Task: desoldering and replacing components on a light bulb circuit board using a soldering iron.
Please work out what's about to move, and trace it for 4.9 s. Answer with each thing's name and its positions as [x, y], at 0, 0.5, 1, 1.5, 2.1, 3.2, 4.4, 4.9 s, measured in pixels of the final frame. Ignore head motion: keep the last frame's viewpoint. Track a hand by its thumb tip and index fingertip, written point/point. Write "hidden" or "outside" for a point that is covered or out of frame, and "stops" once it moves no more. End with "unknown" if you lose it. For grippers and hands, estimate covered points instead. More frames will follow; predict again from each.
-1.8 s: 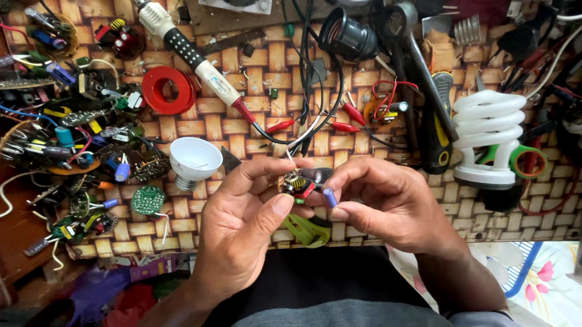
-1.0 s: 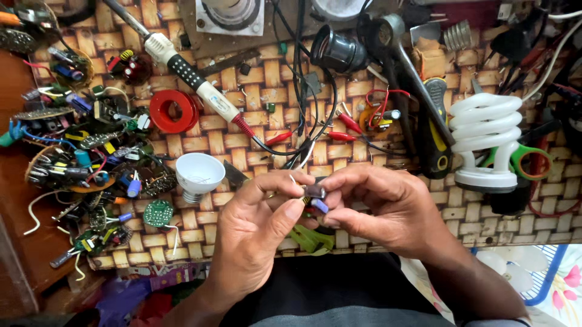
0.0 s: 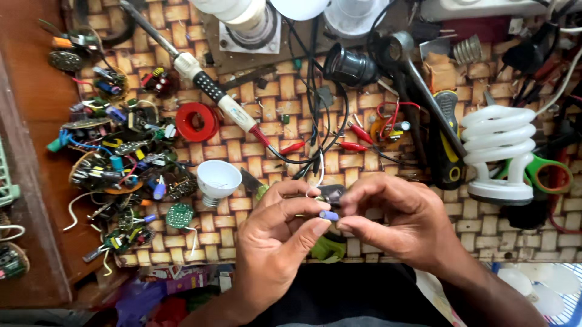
small round bulb circuit board with white wires: [324, 198] [327, 211] [327, 211] [326, 209] [322, 209] [318, 207] [319, 210] [325, 210]
blue cylindrical capacitor: [329, 216] [338, 226] [334, 225] [331, 223] [335, 219] [342, 193] [337, 211] [327, 219]
left hand: [323, 224]/[325, 210] [336, 235]/[332, 219] [328, 237]/[327, 221] [321, 231]/[319, 223] [318, 229]/[316, 202] [317, 229]/[301, 207] [318, 228]/[312, 196] [317, 229]/[323, 211]
right hand: [338, 228]/[342, 202] [344, 224]/[346, 213] [352, 230]/[353, 222] [355, 223]/[354, 221] [363, 219]/[360, 225] [373, 198]/[369, 197] [371, 208]/[363, 209] [355, 228]/[354, 222]

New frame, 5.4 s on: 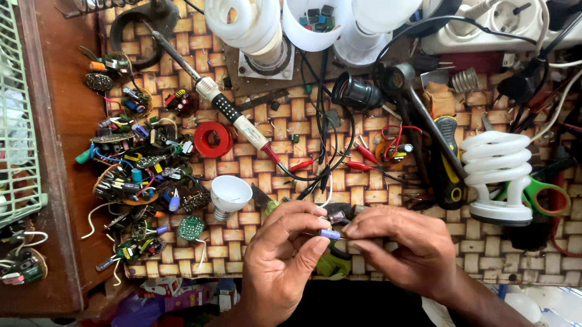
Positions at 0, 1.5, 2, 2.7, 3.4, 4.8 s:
small round bulb circuit board with white wires: [329, 221] [330, 219] [330, 219] [346, 212] [479, 168] [532, 88]
blue cylindrical capacitor: [330, 234] [335, 236] [335, 233] [340, 223] [557, 127] [521, 122]
left hand: [323, 240]/[324, 227] [329, 242]/[327, 230] [327, 240]/[327, 227] [336, 235]/[338, 214] [468, 185]/[472, 156] [525, 102]/[529, 80]
right hand: [353, 247]/[352, 236] [358, 239]/[361, 233] [358, 240]/[360, 235] [364, 235]/[367, 227] [573, 154]/outside [575, 110]/[558, 97]

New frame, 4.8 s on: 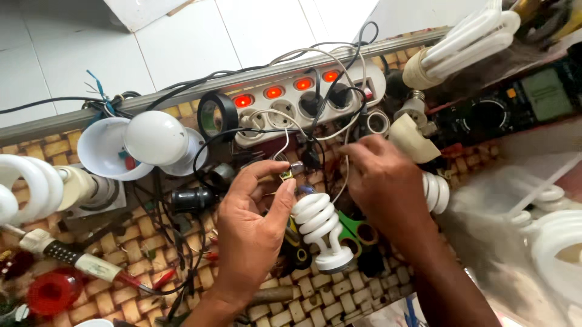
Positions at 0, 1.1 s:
right hand: [347, 165]/[334, 159] [350, 156]/[353, 149]

